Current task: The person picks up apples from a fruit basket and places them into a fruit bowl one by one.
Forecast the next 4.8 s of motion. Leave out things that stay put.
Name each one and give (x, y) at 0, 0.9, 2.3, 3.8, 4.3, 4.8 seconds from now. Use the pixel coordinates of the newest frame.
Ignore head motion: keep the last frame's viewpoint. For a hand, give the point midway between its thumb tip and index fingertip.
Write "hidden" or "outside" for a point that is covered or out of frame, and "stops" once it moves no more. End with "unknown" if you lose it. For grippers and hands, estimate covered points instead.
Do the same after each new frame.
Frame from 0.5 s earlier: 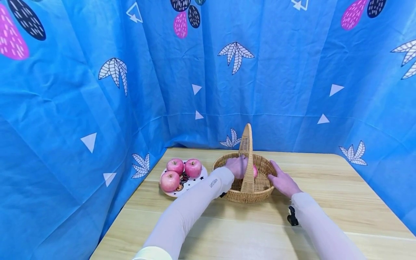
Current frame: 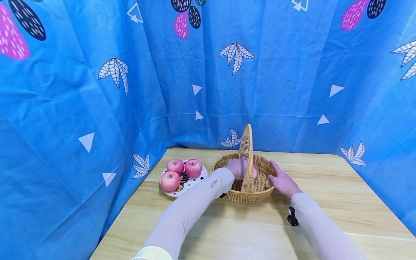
red apple: (252, 173) (253, 174) (245, 165) (230, 160) (222, 159) (215, 159)
left hand: (245, 168) (250, 172) (244, 166) (229, 160) (222, 159) (214, 159)

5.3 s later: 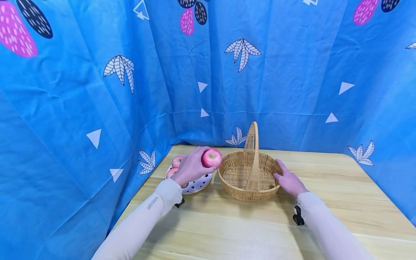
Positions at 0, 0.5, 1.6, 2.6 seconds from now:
red apple: (212, 159) (204, 165) (197, 177) (195, 177)
left hand: (211, 159) (204, 164) (196, 176) (192, 178)

